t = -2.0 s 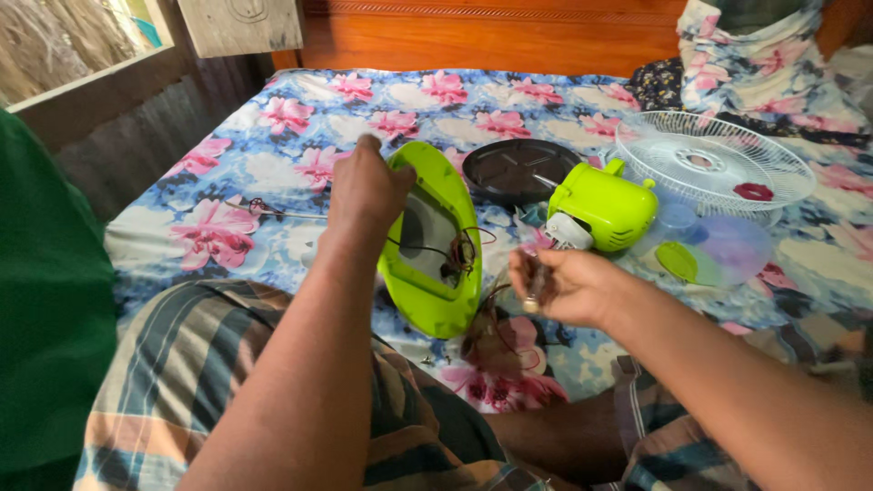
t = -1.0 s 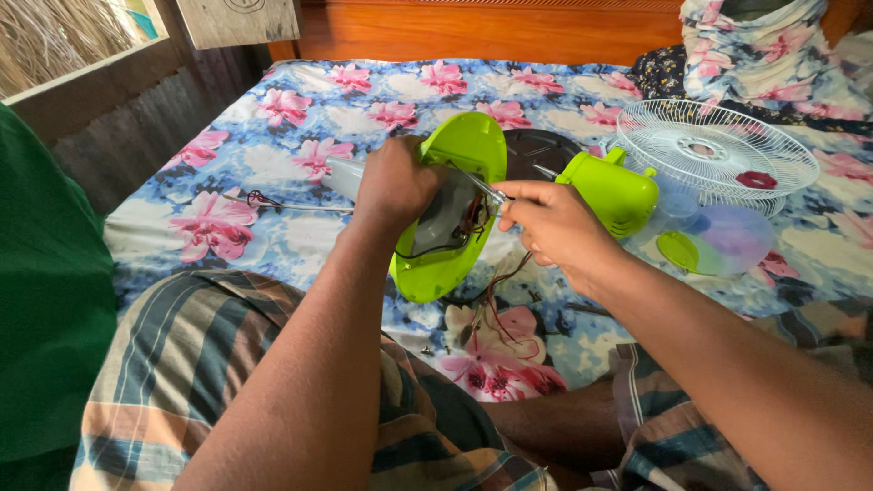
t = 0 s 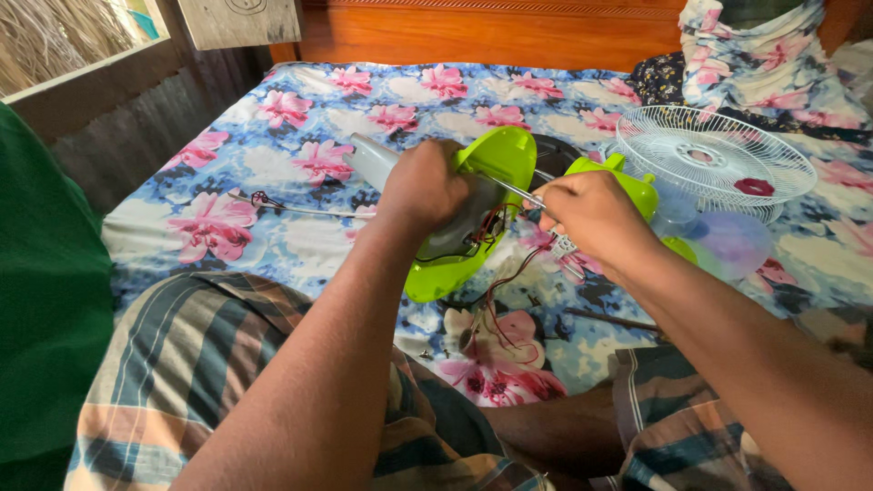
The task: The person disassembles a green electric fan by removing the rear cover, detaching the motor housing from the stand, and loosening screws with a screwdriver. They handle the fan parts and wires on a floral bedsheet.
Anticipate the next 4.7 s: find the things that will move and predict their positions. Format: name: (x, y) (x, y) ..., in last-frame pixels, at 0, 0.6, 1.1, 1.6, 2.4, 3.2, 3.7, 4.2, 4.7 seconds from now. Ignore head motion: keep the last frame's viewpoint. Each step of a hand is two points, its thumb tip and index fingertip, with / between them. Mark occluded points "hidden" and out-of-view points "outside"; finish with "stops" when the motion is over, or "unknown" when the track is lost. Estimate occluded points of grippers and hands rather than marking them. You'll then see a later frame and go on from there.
green fan base with grey stand: (471, 214) (480, 220) (485, 229) (483, 230) (460, 215) (424, 222) (417, 230) (423, 223) (432, 230)
silver tester screwdriver: (532, 199) (534, 203) (545, 247) (550, 247) hidden (530, 281) (520, 225) (492, 200) (485, 206)
left hand: (465, 179)/(458, 166) (485, 184)/(470, 170) (498, 189)/(482, 174) (493, 185)/(479, 176) (469, 177)/(456, 126) (412, 158)/(407, 138) (404, 173)/(375, 154) (401, 172)/(389, 162) (415, 177)/(405, 150)
right hand: (540, 194)/(529, 205) (531, 221)/(550, 212) (521, 214)/(519, 212) (509, 190)/(505, 200) (479, 307)/(475, 309) (535, 253)/(528, 255) (528, 233)/(519, 218) (508, 212)/(495, 197) (499, 220)/(487, 204)

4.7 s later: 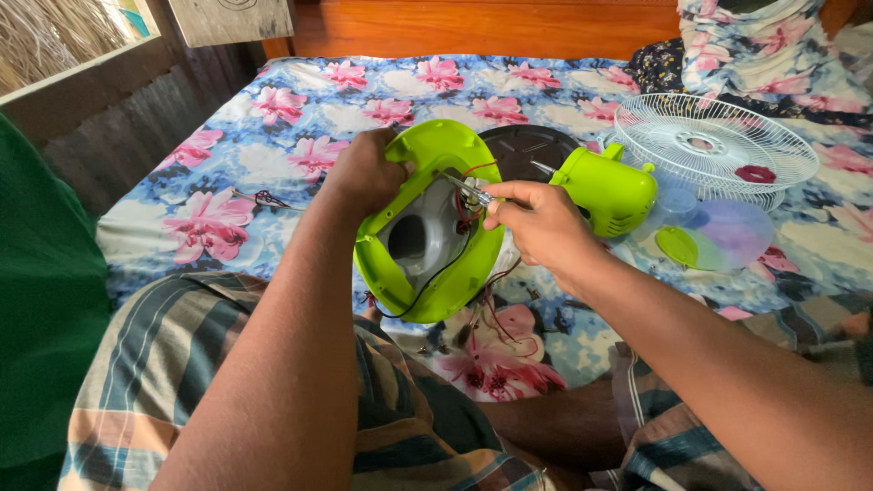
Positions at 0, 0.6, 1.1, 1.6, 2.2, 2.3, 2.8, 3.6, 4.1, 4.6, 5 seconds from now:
green fan base with grey stand: (428, 222) (430, 222) (434, 220) (454, 217) (458, 217) (458, 216) (466, 220) (479, 235) (475, 231) (459, 221) (430, 211)
silver tester screwdriver: (482, 196) (481, 205) (491, 200) (524, 188) (532, 190) (535, 190) (531, 191) (545, 217) (541, 232) (555, 287) (479, 302)
left hand: (410, 169)/(399, 141) (414, 169)/(405, 146) (421, 166)/(409, 137) (452, 160)/(443, 142) (456, 162)/(451, 140) (456, 161)/(452, 143) (466, 161)/(463, 143) (502, 192)/(484, 158) (489, 179)/(482, 154) (454, 163)/(452, 139) (415, 158)/(407, 125)
right hand: (496, 211)/(484, 194) (499, 210)/(486, 198) (507, 198)/(489, 208) (536, 190)/(540, 197) (543, 201)/(556, 198) (541, 201)/(558, 193) (539, 200)/(553, 193) (516, 192)/(508, 194) (509, 207)/(513, 206) (512, 265)/(510, 265) (482, 318)/(474, 308)

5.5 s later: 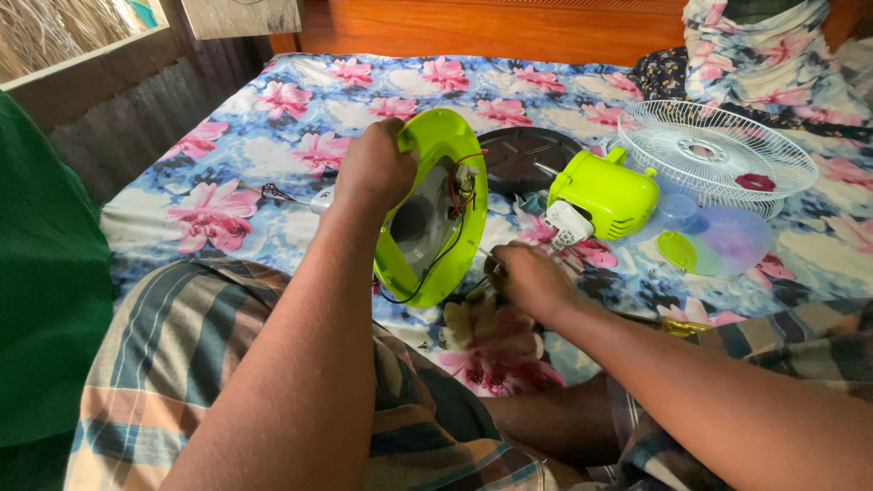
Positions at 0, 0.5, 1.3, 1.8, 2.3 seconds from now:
green fan base with grey stand: (430, 209) (433, 208) (430, 208) (421, 199) (471, 179)
silver tester screwdriver: (495, 259) (472, 307) (462, 316) (547, 269) (572, 202)
left hand: (413, 156)/(403, 125) (415, 154)/(405, 124) (414, 155)/(406, 126) (402, 138)/(391, 124) (425, 119)/(429, 117)
right hand: (494, 279)/(496, 273) (472, 328)/(471, 314) (458, 323)/(444, 323) (520, 238)/(517, 232) (525, 188)/(552, 167)

